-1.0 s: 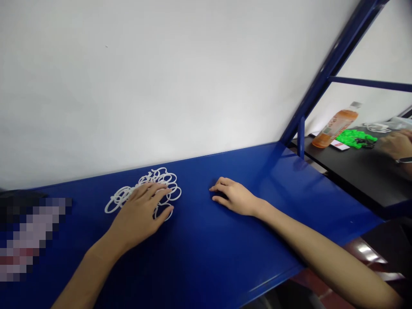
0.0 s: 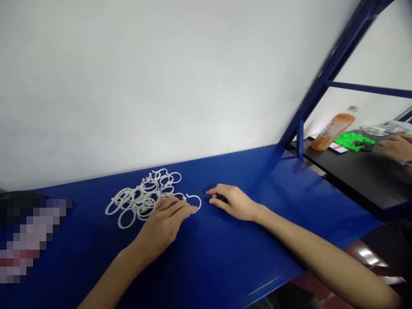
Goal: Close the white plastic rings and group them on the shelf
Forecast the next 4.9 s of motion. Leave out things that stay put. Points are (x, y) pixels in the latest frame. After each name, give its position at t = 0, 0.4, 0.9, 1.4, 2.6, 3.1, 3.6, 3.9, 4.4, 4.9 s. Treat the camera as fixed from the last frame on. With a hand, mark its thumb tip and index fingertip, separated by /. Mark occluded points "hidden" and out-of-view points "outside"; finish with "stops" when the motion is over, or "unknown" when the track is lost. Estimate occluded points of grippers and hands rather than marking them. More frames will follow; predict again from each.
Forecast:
white plastic ring: (192, 203) (205, 210) (203, 222) (203, 224) (234, 182) stops
white plastic ring: hidden hidden hidden hidden (202, 204) (209, 221) (206, 226) (206, 233) (234, 175) (234, 175)
white plastic ring: hidden hidden hidden hidden (176, 177) (176, 177) (176, 177) (176, 177) (177, 177) (207, 196)
left hand: (185, 212)/(197, 210) (195, 218)/(202, 209) (192, 212)/(196, 205) (192, 211)/(199, 205) (193, 215)/(204, 211) (197, 213)/(194, 202) (195, 211)/(188, 214) (196, 214)/(189, 220) (177, 182)/(176, 180) (195, 205)/(202, 201)
right hand: (210, 202)/(206, 195) (208, 205)/(206, 202) (207, 219)/(205, 218) (206, 222)/(204, 223) (207, 205)/(203, 197) (206, 214)/(206, 214) (205, 218)/(209, 220) (205, 229)/(206, 231) (235, 169)/(232, 169) (218, 190)/(215, 180)

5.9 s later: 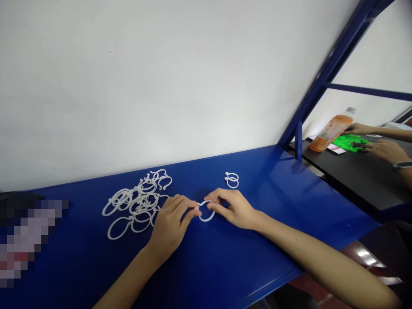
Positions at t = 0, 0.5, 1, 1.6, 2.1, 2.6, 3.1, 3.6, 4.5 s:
white plastic ring: (206, 211) (205, 222) (232, 172) (226, 180) stops
white plastic ring: hidden hidden (164, 182) (189, 190) (209, 213) (207, 215) (228, 173) stops
white plastic ring: hidden hidden hidden (167, 178) (167, 178) (167, 178) (181, 189) (194, 199) (207, 217)
left hand: (199, 208)/(195, 212) (197, 208)/(194, 216) (170, 190)/(164, 187) (182, 196)/(183, 189) (197, 209)/(204, 203) (196, 204)/(197, 197) (189, 199)/(188, 197) (194, 199)/(200, 195) (193, 205)/(201, 199)
right hand: (208, 206)/(206, 202) (207, 216)/(204, 217) (236, 168)/(234, 165) (227, 173)/(225, 173) (210, 208)/(205, 207) (208, 210)/(204, 210) (232, 168)/(230, 169) (229, 170)/(226, 168) (209, 214)/(206, 219)

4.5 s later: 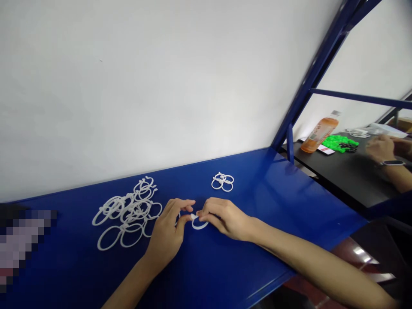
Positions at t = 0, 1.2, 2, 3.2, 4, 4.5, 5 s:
white plastic ring: (200, 221) (218, 180) hidden hidden hidden hidden hidden
white plastic ring: hidden (187, 217) (196, 237) (212, 189) stops
white plastic ring: hidden hidden hidden hidden hidden (186, 213) (199, 218)
white plastic ring: hidden hidden hidden hidden hidden (180, 203) (193, 214)
left hand: (187, 210)/(194, 204) (183, 210)/(185, 208) (193, 218)/(192, 231) (159, 198)/(158, 198) (159, 192)/(158, 188) (178, 202)/(175, 199) (189, 211)/(189, 210)
right hand: (202, 218)/(200, 223) (208, 199)/(206, 195) (200, 228)/(199, 234) (217, 179)/(217, 180) (205, 201)/(204, 203) (199, 221)/(195, 214) (200, 214)/(197, 210)

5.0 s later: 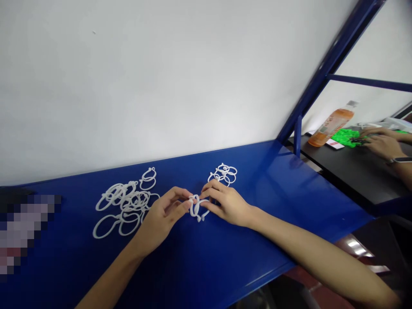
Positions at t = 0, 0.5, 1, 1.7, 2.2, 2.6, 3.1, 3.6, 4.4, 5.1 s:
white plastic ring: (202, 209) (206, 198) (207, 209) (201, 221) (188, 209) (208, 176) (214, 172) stops
white plastic ring: (195, 204) (193, 209) (186, 195) (186, 195) (186, 195) (186, 195) (186, 195) (188, 196) (201, 221) (200, 228)
left hand: (191, 201)/(191, 200) (187, 202)/(188, 202) (198, 215)/(207, 214) (193, 208)/(195, 219) (185, 193)/(186, 200) (184, 197)/(185, 191) (188, 202)/(184, 195) (189, 202)/(185, 202) (193, 206)/(195, 212) (191, 208)/(193, 222)
right hand: (203, 204)/(199, 200) (208, 190)/(208, 191) (202, 200)/(202, 203) (203, 214)/(197, 217) (202, 214)/(194, 209) (215, 183)/(207, 182) (214, 176)/(210, 177) (215, 176)/(213, 176) (202, 215)/(202, 217) (201, 222)/(201, 226)

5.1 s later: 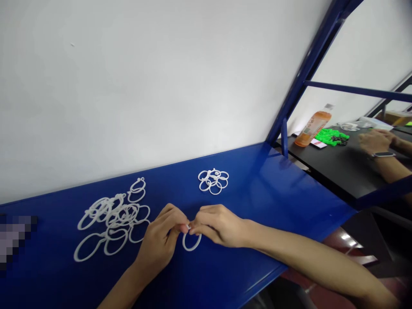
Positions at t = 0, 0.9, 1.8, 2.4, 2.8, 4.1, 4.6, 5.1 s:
white plastic ring: (191, 239) (203, 179) (208, 170) (208, 170) (208, 170) hidden hidden hidden
white plastic ring: (137, 186) (137, 186) (153, 188) (168, 190) (187, 200) (207, 173) (218, 170) (214, 168)
white plastic ring: hidden hidden hidden hidden (154, 202) (154, 202) (167, 204) (173, 206)
left hand: (182, 217)/(184, 232) (173, 201)/(172, 192) (162, 195)/(156, 188) (169, 198)/(169, 198) (183, 211)/(188, 211) (177, 205)/(162, 186) (171, 205)/(167, 190) (180, 208)/(172, 201)
right hand: (192, 232)/(193, 236) (209, 178)/(210, 177) (216, 167)/(216, 169) (215, 165)/(213, 167) (197, 200)/(190, 194) (211, 173)/(211, 174) (220, 167)/(220, 169) (219, 166)/(218, 167)

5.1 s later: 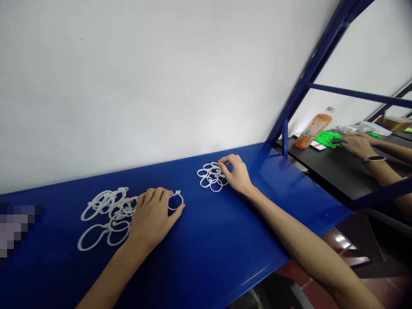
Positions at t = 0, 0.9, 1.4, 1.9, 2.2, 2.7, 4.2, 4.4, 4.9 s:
white plastic ring: (175, 202) (189, 213) (191, 228) (226, 164) (224, 167) stops
white plastic ring: hidden hidden hidden hidden hidden hidden (178, 207) (167, 209) (173, 218)
left hand: (181, 204)/(173, 197) (188, 202)/(183, 211) (188, 217)/(188, 221) (160, 197)/(159, 192) (144, 202)/(151, 195) (147, 193)/(146, 192) (174, 205)/(182, 201) (165, 204)/(177, 198) (183, 216)/(188, 198)
right hand: (220, 164)/(219, 165) (197, 209)/(196, 210) (193, 223)/(193, 226) (231, 166)/(228, 168) (231, 168)/(227, 170) (235, 168)/(226, 168) (202, 190)/(201, 192) (203, 189)/(202, 191) (200, 196)/(204, 200)

